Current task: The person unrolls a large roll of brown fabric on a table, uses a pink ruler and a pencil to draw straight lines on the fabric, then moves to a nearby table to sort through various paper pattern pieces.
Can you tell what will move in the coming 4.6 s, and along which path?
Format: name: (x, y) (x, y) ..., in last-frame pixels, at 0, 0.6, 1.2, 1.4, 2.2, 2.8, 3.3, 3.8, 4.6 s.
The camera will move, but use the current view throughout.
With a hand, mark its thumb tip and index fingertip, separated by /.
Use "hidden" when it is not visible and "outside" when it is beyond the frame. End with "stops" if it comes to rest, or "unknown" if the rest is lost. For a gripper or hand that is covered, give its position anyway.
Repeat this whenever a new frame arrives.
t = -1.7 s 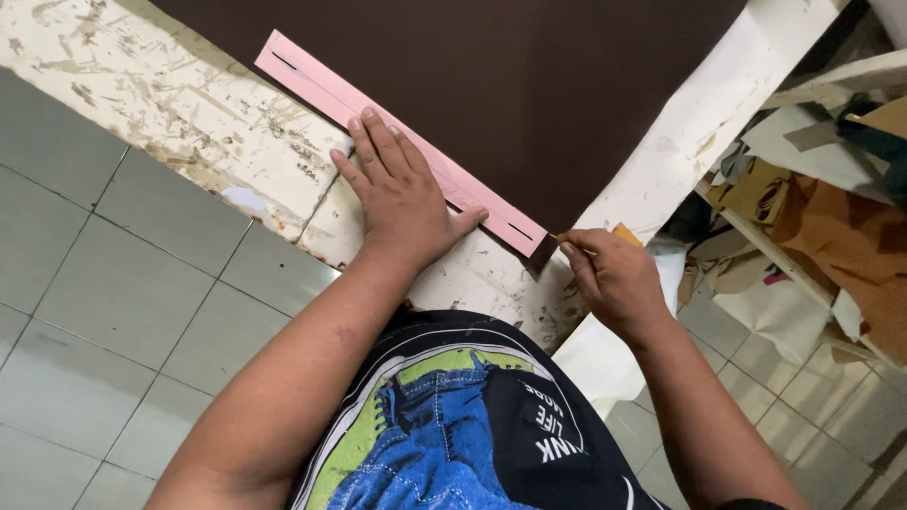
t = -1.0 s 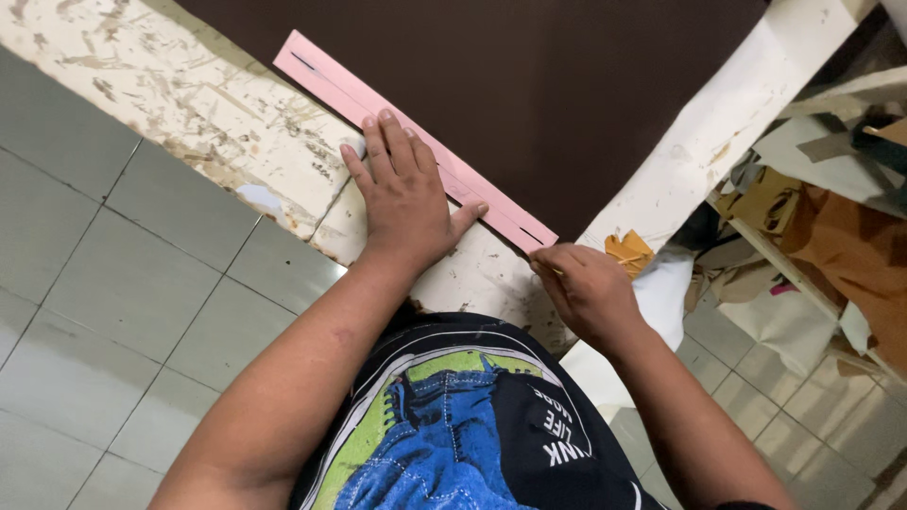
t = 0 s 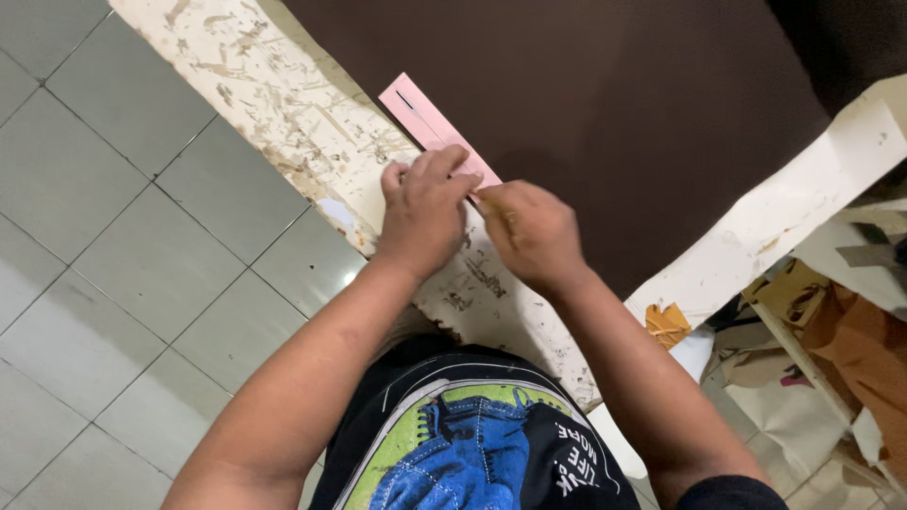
pink paper ruler strip: (485, 187) (495, 197) (499, 203) (501, 204) (503, 203) (503, 201) (499, 196) (494, 194) (485, 193)
thin gold pencil: (490, 205) (480, 174) (438, 130) (419, 102) (440, 81) (432, 102) (534, 180) (545, 224) (601, 296)
left hand: (460, 199)/(476, 181) (493, 247)/(489, 235) (489, 249)/(488, 207) (486, 244)/(485, 207) (504, 217)/(475, 181) (508, 219)/(474, 182) (515, 226)/(473, 184) (515, 228)/(470, 187) (528, 248)/(462, 190)
right hand: (488, 203)/(482, 194) (478, 188)/(471, 184) (427, 137)/(428, 134) (403, 109)/(402, 105) (422, 89)/(419, 79) (423, 105)/(427, 105) (513, 179)/(515, 173) (527, 223)/(527, 212) (586, 293)/(584, 286)

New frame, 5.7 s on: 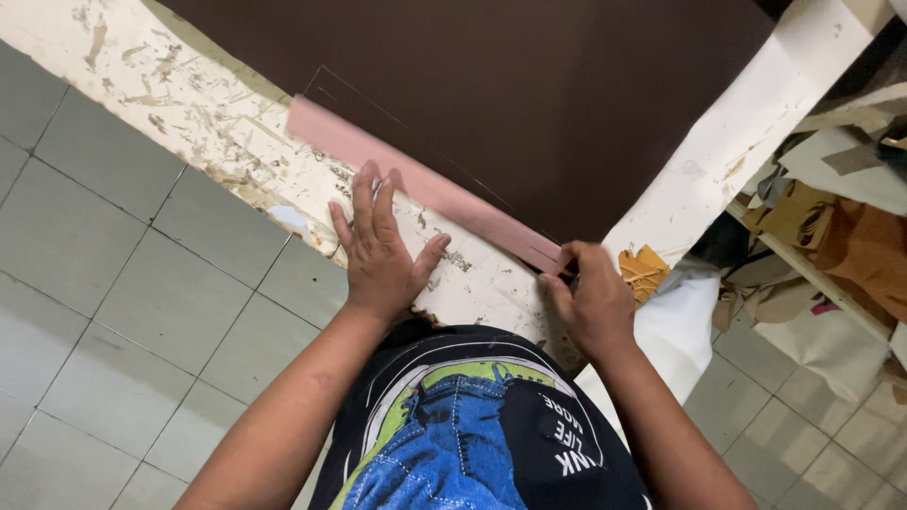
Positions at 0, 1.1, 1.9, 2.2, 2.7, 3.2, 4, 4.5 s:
thin gold pencil: (570, 275) hidden hidden hidden hidden hidden hidden (561, 251)
left hand: (447, 241)/(383, 182) (415, 194)/(360, 138) (408, 189)/(354, 137) (414, 193)/(352, 136) (416, 195)/(353, 140) (417, 194)/(356, 137) (430, 205)/(358, 140) (430, 207)/(358, 139)
right hand: (546, 281)/(567, 255) (552, 285)/(553, 276) (546, 289)/(558, 271) (539, 298)/(563, 274) (543, 295)/(564, 273) (544, 293)/(559, 272) (546, 295)/(563, 275) (572, 264)/(556, 255)

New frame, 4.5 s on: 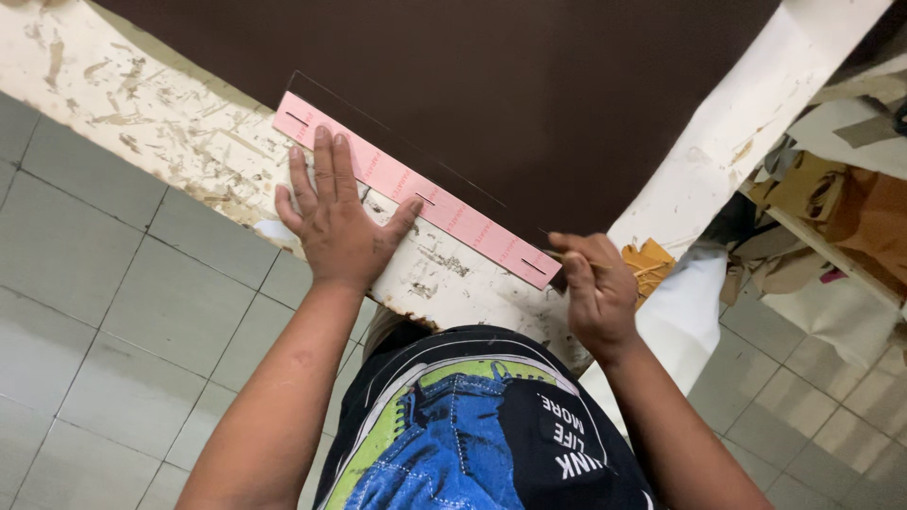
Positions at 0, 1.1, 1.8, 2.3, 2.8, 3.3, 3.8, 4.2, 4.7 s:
pink paper ruler strip: (417, 193) (419, 191) (416, 186) (417, 186) (423, 199) (412, 246) (420, 245) (372, 206) (141, 108)
thin gold pencil: (558, 241) (547, 256) (402, 145) (391, 148) (476, 171) hidden hidden hidden hidden
left hand: (420, 203)/(339, 138) (425, 200)/(343, 135) (419, 200)/(342, 134) (414, 197)/(343, 136) (404, 189)/(347, 152) (356, 190)/(318, 168) (364, 186)/(320, 148) (264, 186)/(248, 153) outside
right hand: (571, 254)/(554, 244) (528, 248)/(524, 240) (388, 148)/(375, 135) (377, 149)/(363, 133) (476, 180)/(467, 181) (497, 299)/(506, 283) (494, 292)/(503, 281) (468, 253)/(477, 251) (323, 125)/(339, 120)

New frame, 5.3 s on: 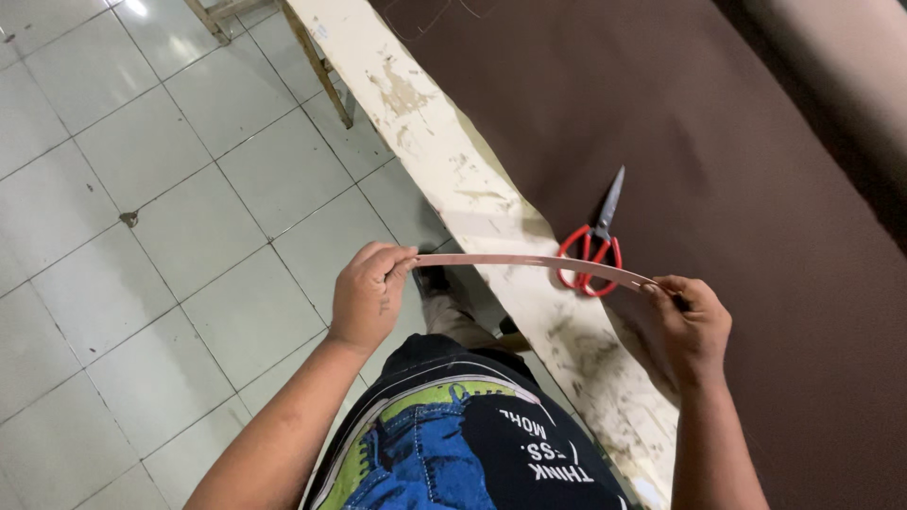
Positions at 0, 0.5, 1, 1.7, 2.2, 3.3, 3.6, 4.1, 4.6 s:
pink paper ruler strip: (533, 261) (494, 109) (587, 75) (574, 84) (577, 80) (574, 73) (568, 70) (572, 82) (575, 78)
left hand: (413, 261)/(412, 252) (373, 98)/(372, 70) (345, 2)/(327, 2) outside/(363, 3) outside outside outside stops
right hand: (652, 290)/(656, 285) (606, 156)/(608, 149) (537, 157)/(549, 157) (510, 150)/(529, 161) (519, 145)/(529, 158) (520, 136)/(530, 151) (502, 138)/(520, 153) (506, 147)/(521, 164) (509, 147)/(525, 165)

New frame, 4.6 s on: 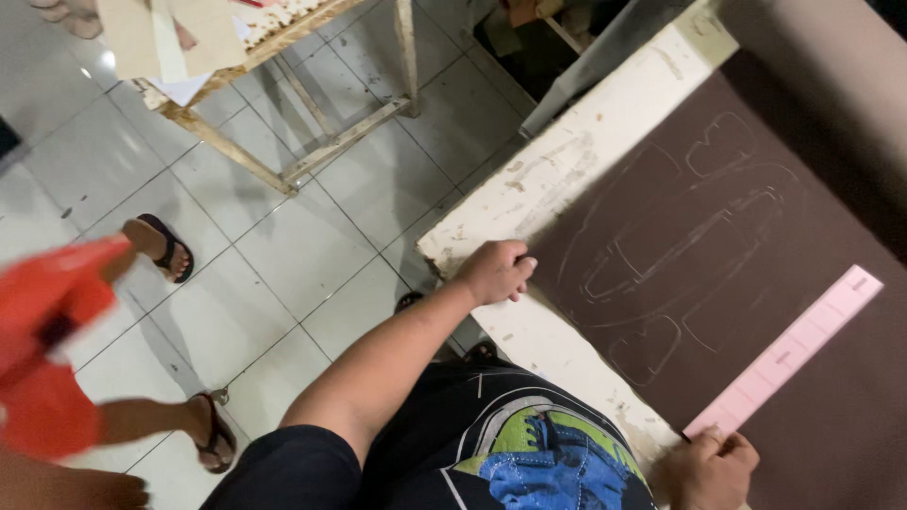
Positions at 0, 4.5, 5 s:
stack of beige and white pattern papers: (173, 31) outside outside
left hand: (534, 260)/(523, 274) outside/(106, 0) (97, 2)/(104, 2)

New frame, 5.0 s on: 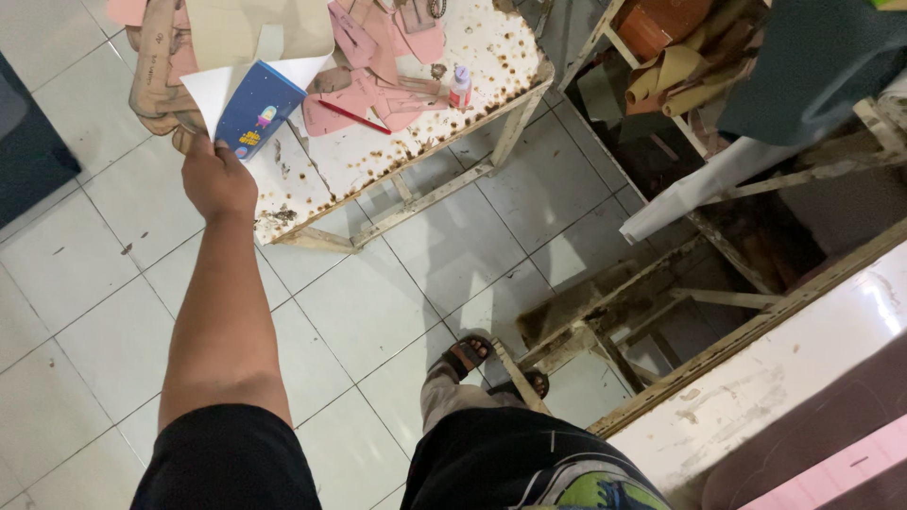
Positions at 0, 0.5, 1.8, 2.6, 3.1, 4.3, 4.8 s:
pink paper ruler strip: hidden (848, 463) (717, 422) (710, 408) (708, 406) (715, 419) (720, 419)
stack of beige and white pattern papers: (258, 35) (278, 101) (386, 263) stops
left hand: (219, 138)/(224, 134) (325, 209)/(310, 180) (656, 472)/(659, 467) (651, 438)/(675, 411) (650, 437)/(674, 408) (663, 449)/(684, 417) (676, 448)/(688, 415)

